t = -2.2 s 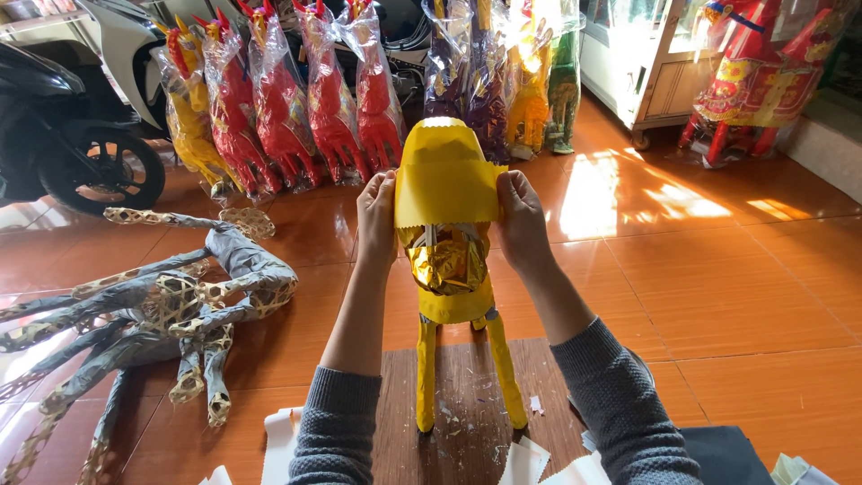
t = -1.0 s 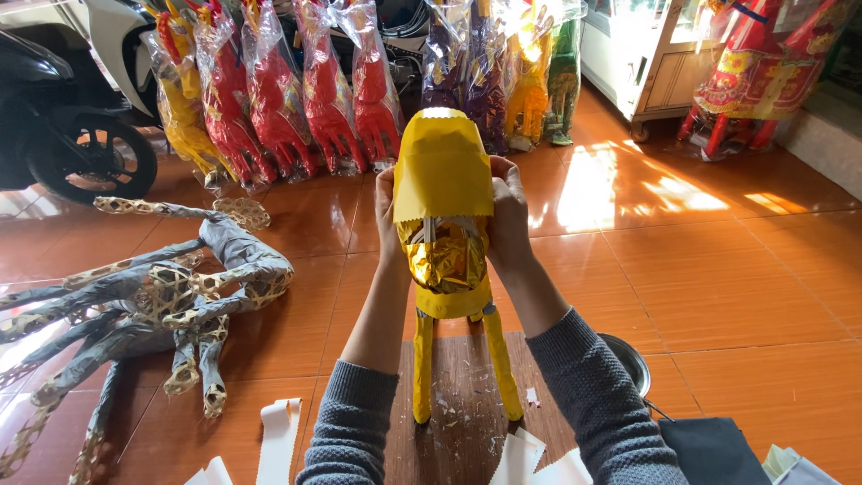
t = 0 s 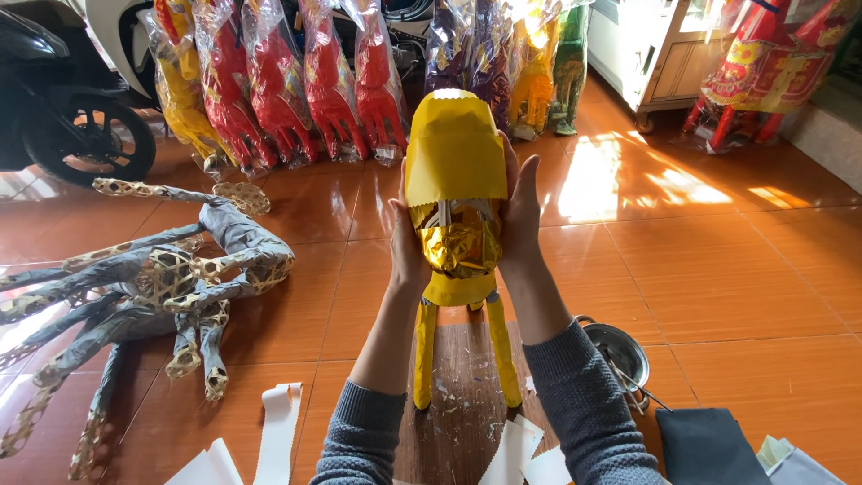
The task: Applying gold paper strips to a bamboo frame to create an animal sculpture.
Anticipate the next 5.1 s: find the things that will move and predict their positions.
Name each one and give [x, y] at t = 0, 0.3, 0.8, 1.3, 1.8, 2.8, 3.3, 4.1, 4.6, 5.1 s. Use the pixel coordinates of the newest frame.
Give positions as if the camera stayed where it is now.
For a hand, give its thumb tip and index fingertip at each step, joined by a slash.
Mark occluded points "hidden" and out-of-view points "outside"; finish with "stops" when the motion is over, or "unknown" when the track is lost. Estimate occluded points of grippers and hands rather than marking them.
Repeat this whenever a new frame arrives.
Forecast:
yellow paper horse sculpture: [458, 249] [432, 272] stops
yellow serrated paper strip: [512, 451] [512, 451] [503, 437] [477, 446] [459, 435] [457, 436] [450, 425] [454, 424] [457, 416] [488, 389]
thin glue brush: [621, 372] [621, 372] [621, 372] [602, 346] [587, 370] [462, 418] outside [455, 401] [541, 432] [608, 354]
left hand: [393, 203]/[428, 183] [365, 233]/[403, 208] [492, 469]/[468, 451] [474, 472]/[448, 462] [451, 463]/[439, 455] [456, 460]/[460, 462] [447, 456]/[460, 458] [451, 457]/[465, 456] [455, 445]/[468, 445] [470, 382]/[487, 388]
right hand: [538, 157]/[494, 132] [567, 179]/[527, 170] [510, 453]/[499, 451] [618, 377]/[618, 367] [607, 402]/[606, 389] [499, 471]/[489, 441] outside [477, 436]/[470, 415] [551, 445]/[539, 419] [516, 399]/[509, 384]

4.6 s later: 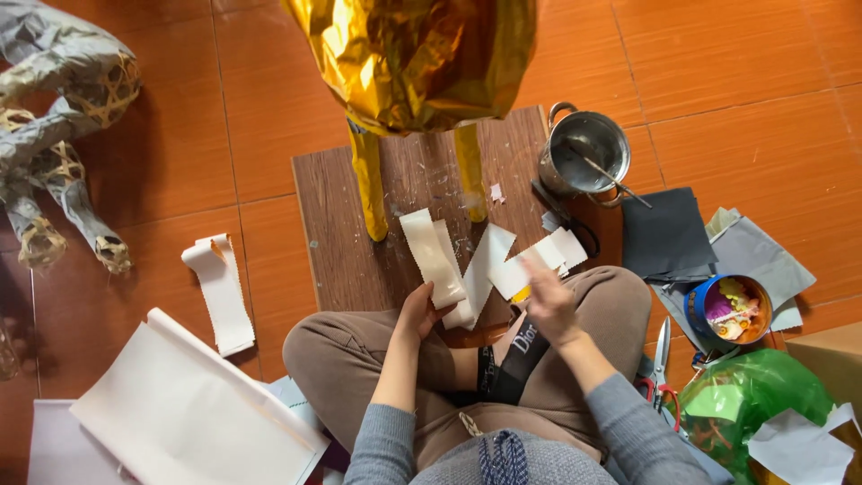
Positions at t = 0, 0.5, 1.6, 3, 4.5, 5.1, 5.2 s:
yellow paper horse sculpture: [418, 81] [418, 81] [418, 81] [420, 90] [412, 66] stops
yellow serrated paper strip: [431, 256] [472, 243] outside outside outside outside outside
thin glue brush: [528, 269] [638, 224] stops
left hand: [431, 281]/[443, 277] [446, 231]/[465, 232] outside outside outside [317, 69]/[362, 12] [317, 72]/[362, 19]
right hand: [534, 275]/[523, 253] [507, 249]/[499, 236] outside outside [478, 5]/outside [529, 16]/outside [540, 16]/outside

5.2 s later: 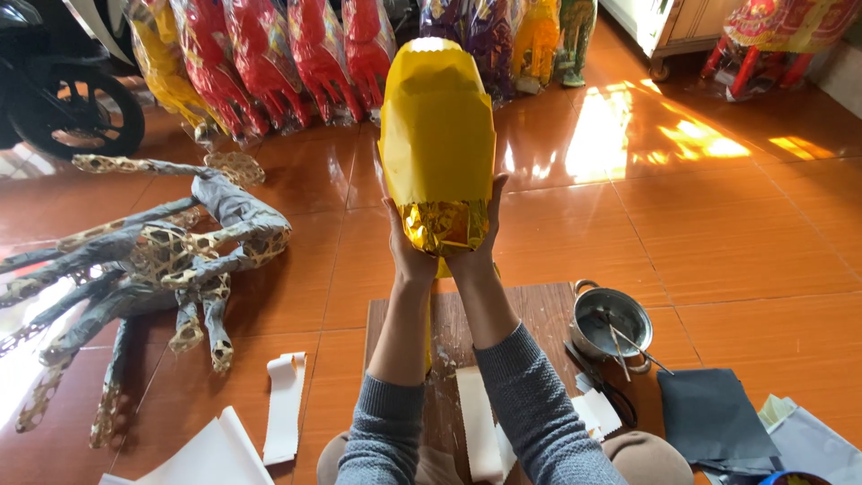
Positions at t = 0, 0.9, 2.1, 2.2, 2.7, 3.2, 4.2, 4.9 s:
yellow paper horse sculpture: [442, 209] [445, 237] stops
yellow serrated paper strip: [438, 167] hidden hidden hidden hidden hidden hidden [434, 184]
yellow serrated paper strip: [477, 422] [477, 422] [466, 407] [469, 410] [470, 421] [478, 412] [461, 381] [469, 344]
thin glue brush: [617, 344] [610, 308] [510, 400] [484, 391] [477, 421] [497, 386] [487, 396] [533, 414]
left hand: [383, 206]/[416, 183] [471, 417]/[455, 406] [466, 435]/[449, 422] [467, 437]/[451, 425] [465, 434]/[472, 433] [479, 444]/[479, 437] [460, 392]/[467, 387] [447, 339]/[462, 332]
right hand: [508, 180]/[458, 158] [599, 339]/[609, 328] [529, 416]/[520, 401] [516, 417]/[506, 401] [511, 465]/[494, 432] [506, 402]/[492, 377] [522, 433]/[511, 413] [560, 448]/[548, 421]

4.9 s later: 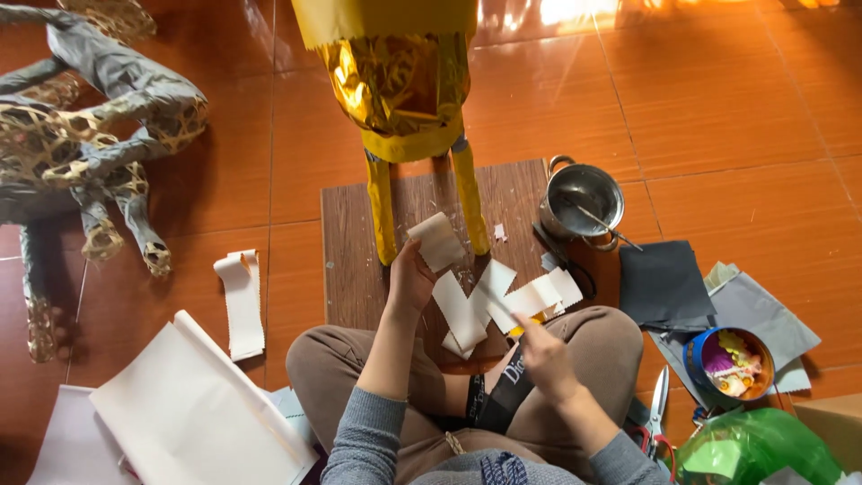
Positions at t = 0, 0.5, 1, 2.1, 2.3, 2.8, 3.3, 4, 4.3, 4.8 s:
yellow paper horse sculpture: [408, 101] [408, 101] [408, 101] [416, 118] [418, 117] [415, 108] [409, 100] [409, 94] [407, 96] [401, 87]
yellow serrated paper strip: [436, 241] [459, 245] [435, 221] [412, 56] [411, 60] [409, 64] [406, 67] [407, 69] [404, 71] [398, 65]
thin glue brush: [501, 304] hidden hidden hidden hidden [583, 244] stops
left hand: [415, 238]/[429, 229] [433, 249]/[453, 239] [361, 243]/[374, 198] [297, 25]/[329, 60] [305, 30]/[343, 75] [316, 22]/[359, 38] [319, 28]/[358, 20] [330, 35]/[366, 34] [396, 62]/[385, 30] [363, 55]/[383, 43]
right hand: [527, 333]/[516, 311] [521, 255]/[518, 230] [524, 212]/[511, 207] [510, 14]/[480, 13] [502, 17]/outside [499, 24]/[473, 29] [491, 28]/[465, 49] [491, 32]/[467, 6] [465, 30]/outside [433, 55]/outside

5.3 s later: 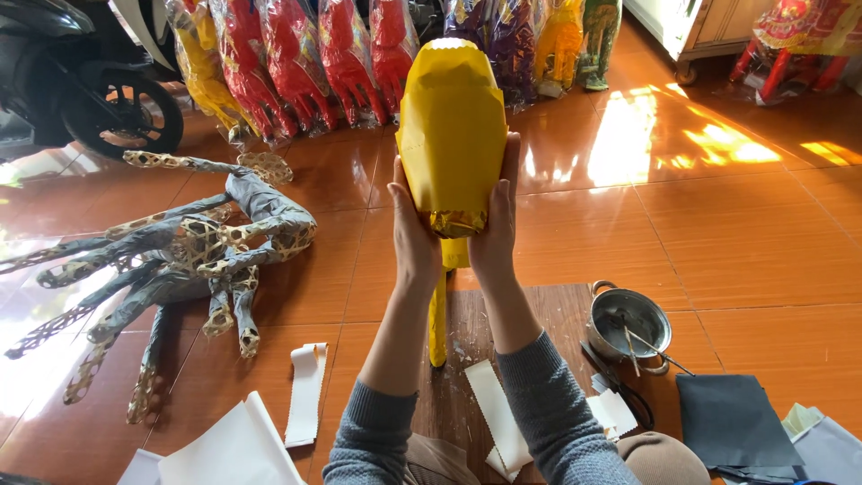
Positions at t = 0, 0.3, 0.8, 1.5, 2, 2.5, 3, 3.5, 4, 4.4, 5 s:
yellow paper horse sculpture: [454, 195] [457, 195] [457, 200] [480, 198] [484, 197] [461, 209] [438, 225] [391, 212] [475, 275] [487, 276] [451, 284]
yellow serrated paper strip: [454, 178] [457, 178] [456, 175] [480, 184] [483, 179] [457, 181] hidden hidden hidden hidden hidden
left hand: [388, 187]/[401, 153] [394, 188]/[418, 161] [364, 178]/[423, 155] [400, 174]/[439, 155] [398, 184]/[430, 167] [499, 320]/[487, 302] [492, 256]/[463, 249] [403, 260]/[403, 263] [414, 336]/[437, 308] [419, 343]/[426, 309] [407, 347]/[392, 323]
right hand: [506, 182]/[515, 137] [501, 182]/[509, 138] [530, 179]/[500, 147] [537, 155]/[509, 116] [550, 168]/[513, 131] [624, 415]/[601, 409] [652, 420]/[626, 410] [657, 420]/[631, 408] [654, 405]/[633, 395] [576, 382]/[577, 371] [537, 343]/[541, 327]

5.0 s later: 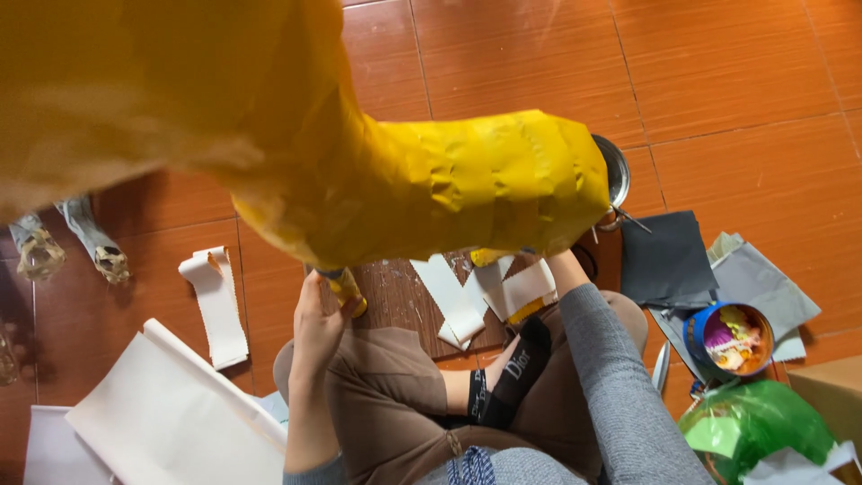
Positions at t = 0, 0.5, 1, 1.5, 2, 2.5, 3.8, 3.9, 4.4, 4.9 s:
yellow paper horse sculpture: [404, 189] [417, 217] [457, 177] [447, 87] [396, 127] [391, 162] [369, 130] stops
left hand: [359, 296]/[332, 265] [358, 287]/[353, 282] [373, 299]/[343, 263] [333, 297]/[323, 272] [298, 250]/[248, 216] [331, 366]/[322, 350] [421, 398]/[420, 386] [462, 402]/[462, 390] [497, 388]/[496, 371] [494, 368]/[489, 350]
right hand: [507, 239]/[512, 217] [502, 205]/[507, 187] [518, 267]/[519, 254] [482, 287]/[480, 260] [442, 314]/[434, 296] [437, 320]/[431, 310] [505, 332]/[494, 325] [535, 340]/[523, 332] [621, 381]/[611, 368] [653, 473]/[680, 459]

